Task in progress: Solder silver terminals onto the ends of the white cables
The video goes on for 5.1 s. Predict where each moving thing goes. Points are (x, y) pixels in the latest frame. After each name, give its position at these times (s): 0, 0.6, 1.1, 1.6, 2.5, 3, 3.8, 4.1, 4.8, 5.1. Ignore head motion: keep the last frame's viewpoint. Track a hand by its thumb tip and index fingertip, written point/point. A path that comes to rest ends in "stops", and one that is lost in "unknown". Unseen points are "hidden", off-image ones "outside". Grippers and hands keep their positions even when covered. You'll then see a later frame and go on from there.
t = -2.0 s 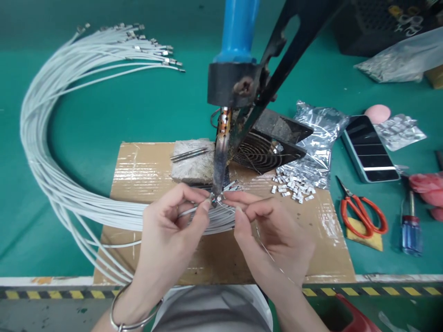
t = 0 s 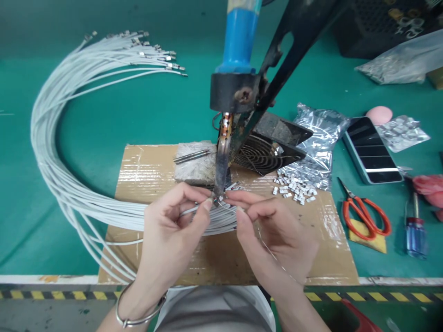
right hand: (233, 215)/(241, 228) (232, 214)/(238, 228) (232, 216)/(238, 228) (231, 213)/(237, 226) (232, 215)/(236, 227) (231, 215)/(236, 227) (231, 214)/(235, 226) (231, 214)/(235, 225) stops

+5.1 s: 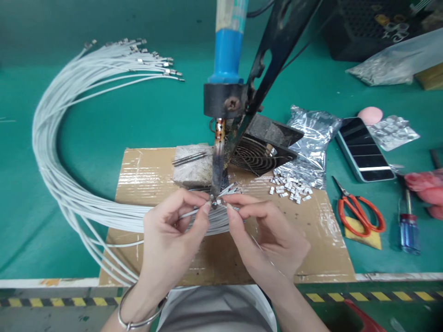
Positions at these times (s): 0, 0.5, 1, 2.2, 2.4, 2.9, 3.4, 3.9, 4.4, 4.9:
white cable with silver terminal: (188, 213) (189, 213) (190, 213) (188, 214) (188, 214) (188, 213) (190, 215) (192, 218) (192, 233) (193, 247)
thin solder wire: (257, 243) (257, 244) (257, 245) (254, 245) (254, 246) (254, 247) (254, 246) (254, 246) (259, 242) (284, 200)
left hand: (210, 208)/(210, 213) (209, 209)/(210, 215) (210, 208)/(212, 216) (209, 208)/(212, 214) (208, 208)/(213, 215) (208, 210)/(210, 217) (205, 210)/(209, 219) (205, 211)/(210, 218) (208, 225)/(210, 230) (207, 237)/(209, 244)
right hand: (229, 213)/(230, 222) (229, 214)/(231, 224) (228, 213)/(230, 221) (226, 213)/(226, 222) (225, 213)/(226, 222) (226, 214)/(226, 222) (226, 214)/(227, 222) (227, 214)/(229, 222) (227, 211)/(226, 227) (274, 200)/(256, 205)

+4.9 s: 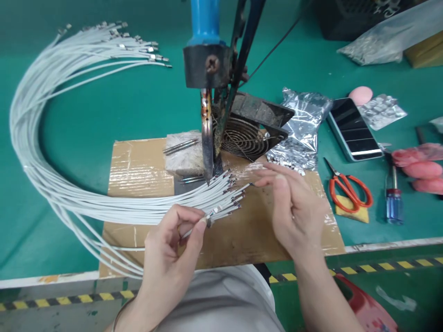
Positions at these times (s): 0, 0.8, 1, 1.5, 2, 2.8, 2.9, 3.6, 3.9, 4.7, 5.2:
white cable with silver terminal: (188, 232) (210, 272) stops
white cable: hidden (210, 225) (210, 225) (210, 225) (196, 236) (194, 242) (194, 242) (193, 234) (193, 236) (193, 241) (194, 244)
thin solder wire: (276, 181) (335, 214) (315, 207) (299, 210) (317, 219) (278, 258) (271, 261) (259, 239) (256, 241) (264, 247) (254, 252)
left hand: (202, 222)/(204, 228) (196, 233)/(202, 223) (186, 229)/(200, 228) (202, 279)/(202, 297) (222, 234)/(216, 241) (213, 234)/(209, 245) (213, 237)/(211, 248) (208, 223)/(210, 235) (210, 226)/(210, 238) (209, 232)/(210, 251) (206, 230)/(213, 242)
right hand: (266, 182)/(250, 189) (374, 199)/(308, 206) (338, 195)/(289, 206) (269, 182)/(266, 185) (272, 192)/(277, 195) (226, 219)/(245, 248) (217, 222)/(241, 250) (221, 218)/(213, 225) (214, 221)/(209, 223) (218, 236)/(215, 246) (217, 230)/(213, 238)

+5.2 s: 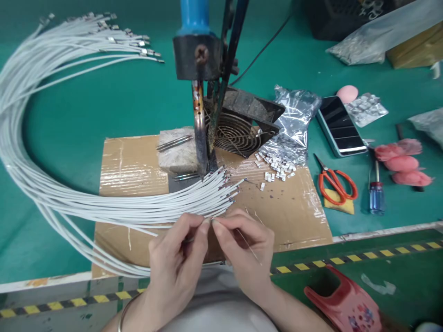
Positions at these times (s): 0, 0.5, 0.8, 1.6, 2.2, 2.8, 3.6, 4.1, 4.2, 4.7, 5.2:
white cable: (190, 240) (184, 239) (186, 242) (179, 235) (182, 232) (185, 234) (184, 238) (179, 237) (179, 236) (179, 234) (182, 231)
thin solder wire: (248, 244) (246, 221) (255, 217) (294, 218) (251, 236) (249, 238) (246, 238) (242, 246) (243, 246) (259, 234) (257, 234)
left hand: (202, 226)/(209, 237) (205, 229)/(205, 235) (208, 229)/(205, 236) (204, 216)/(199, 222) (202, 218)/(201, 226) (200, 218)/(203, 225) (200, 217)/(199, 227) (211, 215)/(200, 224) (211, 216)/(201, 223) (209, 218)/(202, 223) (210, 217)/(203, 226)
right hand: (212, 225)/(208, 233) (217, 215)/(218, 237) (212, 223)/(216, 247) (267, 184)/(270, 189) (208, 220)/(202, 222) (210, 219)/(206, 227) (205, 217)/(202, 227) (204, 226)/(200, 223) (206, 226)/(201, 220) (214, 217)/(213, 217) (211, 222)/(211, 222)

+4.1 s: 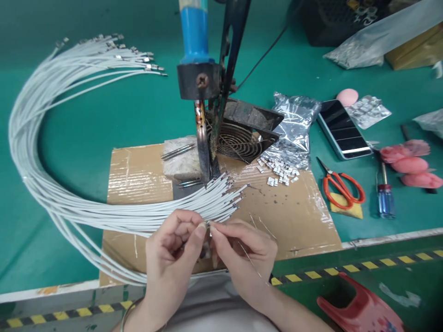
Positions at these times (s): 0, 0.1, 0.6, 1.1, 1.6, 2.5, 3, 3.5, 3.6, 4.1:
white cable: (185, 244) (185, 243) (185, 241) (188, 238) (188, 238) (185, 240) (188, 237) (188, 239) (189, 239) (192, 238)
thin solder wire: (246, 254) (248, 254) (263, 242) (261, 242) (259, 240) (256, 239) (257, 239) (266, 235) (266, 235) (266, 242)
small silver terminal: hidden hidden hidden (218, 233) (220, 232) (217, 235) (218, 234) (224, 222) (222, 221) (219, 225)
left hand: (215, 222)/(205, 231) (215, 223)/(205, 231) (213, 225)/(206, 231) (215, 225)/(208, 234) (217, 226)/(209, 234) (215, 225)/(206, 234) (214, 223)/(205, 230) (213, 226)/(209, 232) (213, 227)/(210, 233) (214, 227)/(214, 238)
right hand: (208, 233)/(205, 230) (211, 233)/(206, 227) (218, 224)/(217, 224) (215, 229)/(215, 230) (217, 226)/(215, 228) (216, 229)/(215, 229) (216, 230)/(215, 228) (224, 217)/(226, 218) (222, 218)/(224, 220) (219, 223)/(218, 222)

